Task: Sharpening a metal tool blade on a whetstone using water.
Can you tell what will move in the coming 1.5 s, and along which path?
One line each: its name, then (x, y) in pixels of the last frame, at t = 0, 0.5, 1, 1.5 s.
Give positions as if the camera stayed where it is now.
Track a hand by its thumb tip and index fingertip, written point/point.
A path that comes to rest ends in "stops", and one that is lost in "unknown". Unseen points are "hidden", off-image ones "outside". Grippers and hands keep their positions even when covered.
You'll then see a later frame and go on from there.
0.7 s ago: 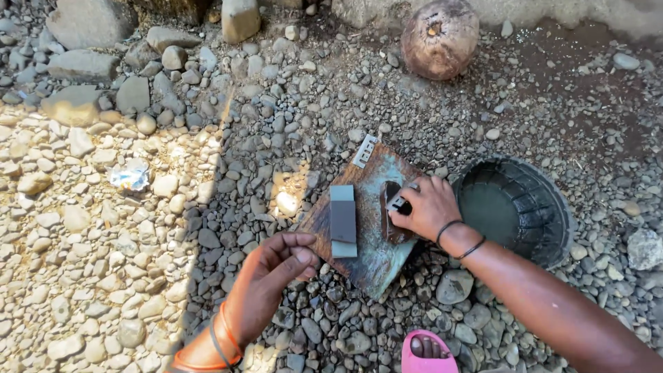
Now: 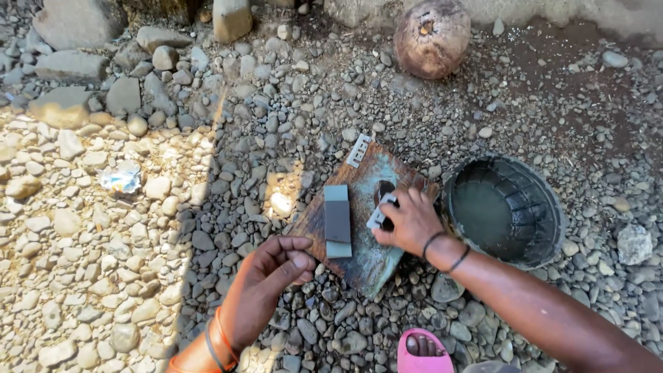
small metal blade: (380, 211) (385, 232) (382, 215) (390, 221)
right hand: (375, 232)/(384, 210) (381, 253)/(387, 229) (378, 236)/(388, 215) (385, 244)/(392, 219)

